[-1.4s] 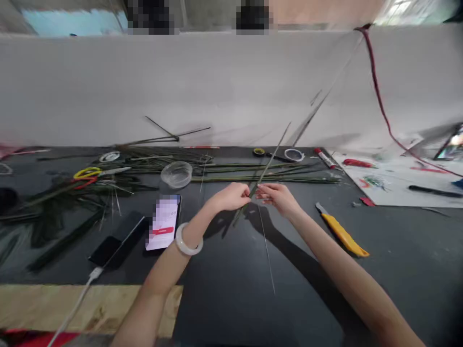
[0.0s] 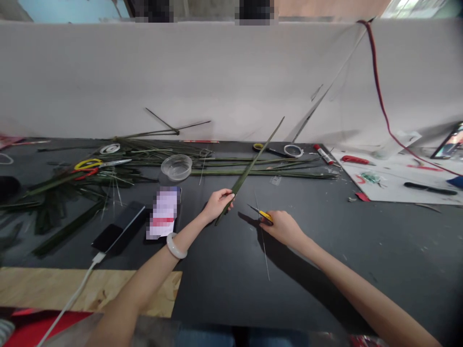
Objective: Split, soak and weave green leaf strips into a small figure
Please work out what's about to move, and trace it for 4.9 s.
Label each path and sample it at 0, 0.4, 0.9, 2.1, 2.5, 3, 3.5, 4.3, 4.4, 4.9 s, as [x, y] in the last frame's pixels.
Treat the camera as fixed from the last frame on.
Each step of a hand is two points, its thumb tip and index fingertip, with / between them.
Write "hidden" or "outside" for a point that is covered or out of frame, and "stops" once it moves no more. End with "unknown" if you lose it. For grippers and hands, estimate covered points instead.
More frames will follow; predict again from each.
yellow utility knife: [266, 216] [267, 206] [273, 180] [267, 195] [266, 193] [262, 197] [255, 198] [253, 198] [253, 198] [259, 199]
long green leaf strip: [243, 178] [243, 171] [247, 164] [254, 199] stops
left hand: [236, 195]/[234, 197] [234, 192]/[232, 193] [234, 191]/[233, 194] [237, 206]/[241, 204] [233, 208]/[241, 203] stops
right hand: [262, 224]/[266, 227] [268, 214]/[270, 216] [274, 184]/[275, 186] [262, 200]/[262, 198] [266, 196]/[260, 195] [263, 200]/[253, 196] [262, 201]/[252, 197] [263, 199]/[251, 197] [264, 199]/[251, 197] [269, 199]/[257, 197]

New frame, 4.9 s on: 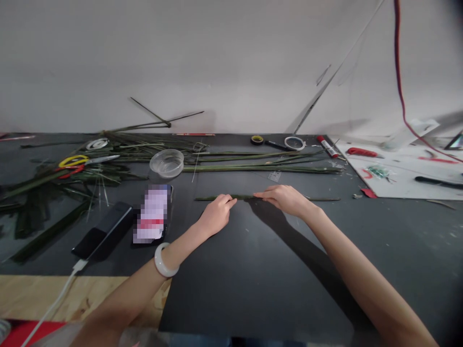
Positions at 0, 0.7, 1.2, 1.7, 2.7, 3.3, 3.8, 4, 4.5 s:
yellow utility knife: [255, 198] [261, 197] [270, 197] [279, 183] [287, 197] stops
long green leaf strip: [250, 198] [251, 197] [252, 197] [253, 197] [245, 213] [195, 173] [181, 192] [197, 192] [224, 191]
left hand: [226, 206]/[237, 201] [226, 206]/[237, 201] [226, 206]/[236, 201] [229, 205]/[236, 199] [246, 202]/[244, 203] [199, 179]/[193, 190] [174, 172]/[169, 176] [191, 178]/[189, 180] [225, 183]/[226, 184]
right hand: [267, 198]/[253, 195] [272, 198]/[258, 195] [277, 198]/[263, 195] [283, 184]/[273, 179] [242, 205]/[245, 206] [294, 169]/[294, 171] [296, 160]/[292, 158] [275, 175]/[268, 163] [240, 213]/[240, 211]

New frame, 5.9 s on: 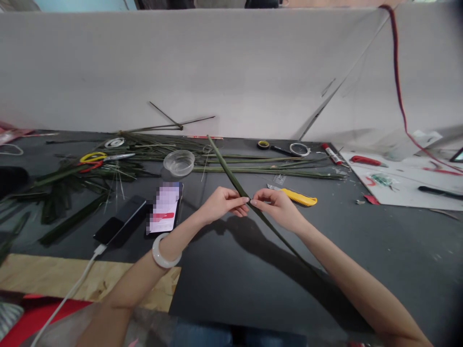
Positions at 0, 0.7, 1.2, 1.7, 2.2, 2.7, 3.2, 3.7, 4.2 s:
long green leaf strip: [251, 203] [248, 207] [237, 198] [134, 137] [137, 177] [225, 190] [227, 190] [235, 197] [239, 193]
long green leaf strip: hidden hidden [273, 199] [345, 155] [309, 177] [264, 204] stops
left hand: [253, 201]/[248, 208] [246, 199]/[246, 205] [234, 188]/[235, 195] [150, 146]/[152, 151] [108, 133]/[111, 141] [216, 168]/[220, 169] [221, 173]/[225, 173] [226, 177]/[222, 178] [227, 186]/[225, 165]
right hand: [251, 202]/[254, 206] [250, 203]/[245, 206] [268, 185]/[270, 190] [331, 165]/[327, 169] unknown

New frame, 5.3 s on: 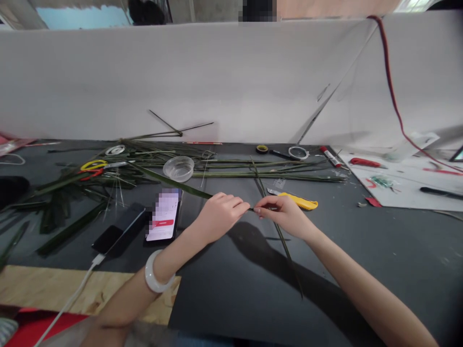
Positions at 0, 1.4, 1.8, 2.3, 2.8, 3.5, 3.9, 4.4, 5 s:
long green leaf strip: [210, 197] [235, 220] [235, 223] [240, 235] stops
long green leaf strip: [277, 227] [277, 227] [273, 210] [254, 215] [256, 214] [254, 211] [248, 211] [255, 216] [252, 213]
left hand: [244, 209]/[244, 209] [229, 217]/[237, 223] [232, 217]/[240, 221] [250, 206]/[244, 206] [255, 206]/[248, 205] [250, 203]/[246, 210] [245, 202]/[239, 209] [254, 220]/[248, 226] [249, 208]/[243, 217]

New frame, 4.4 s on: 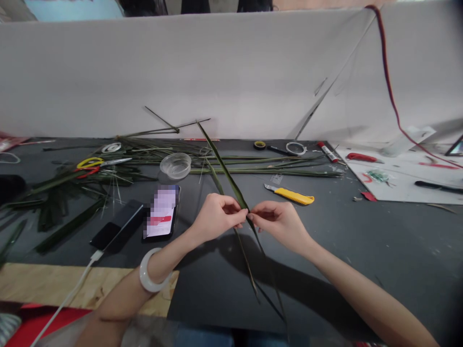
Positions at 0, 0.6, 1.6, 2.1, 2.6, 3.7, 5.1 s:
long green leaf strip: [247, 210] [244, 207] [243, 208] [250, 204] [245, 205] [236, 199] [230, 199]
left hand: [249, 215]/[243, 221] [244, 203]/[239, 212] [244, 210]/[248, 210] [245, 208]/[247, 208] [244, 210]/[246, 206] [242, 205]/[242, 200] [239, 194]/[234, 190]
right hand: [248, 216]/[249, 220] [249, 226]/[250, 223] [268, 233]/[262, 238] unknown

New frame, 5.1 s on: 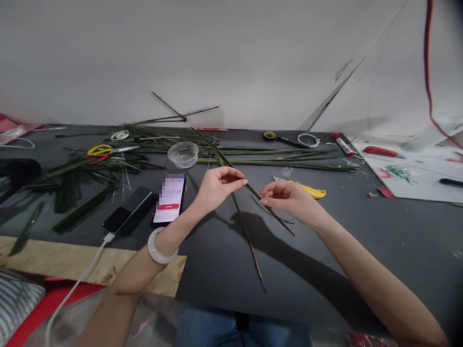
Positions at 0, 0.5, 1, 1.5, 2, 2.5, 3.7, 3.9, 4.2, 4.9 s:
long green leaf strip: [244, 184] [229, 164] [231, 165] [235, 162] [235, 168] [237, 170] [239, 174] [240, 175] [238, 173] [236, 174]
left hand: [249, 183]/[243, 179] [247, 184]/[241, 177] [249, 184]/[232, 184] [251, 188]/[240, 187] [251, 192]/[251, 188] [254, 197]/[256, 193] [251, 186]/[248, 181] [251, 186]/[249, 181] [250, 184]/[247, 180] [246, 182]/[244, 178]
right hand: [259, 202]/[261, 198] [264, 197]/[254, 190] [263, 198]/[257, 191] [260, 205]/[253, 207] [258, 207]/[257, 210] [258, 203]/[259, 208] [253, 219]/[252, 218] [254, 222]/[255, 218] [253, 226]/[255, 220] [257, 228]/[252, 213]

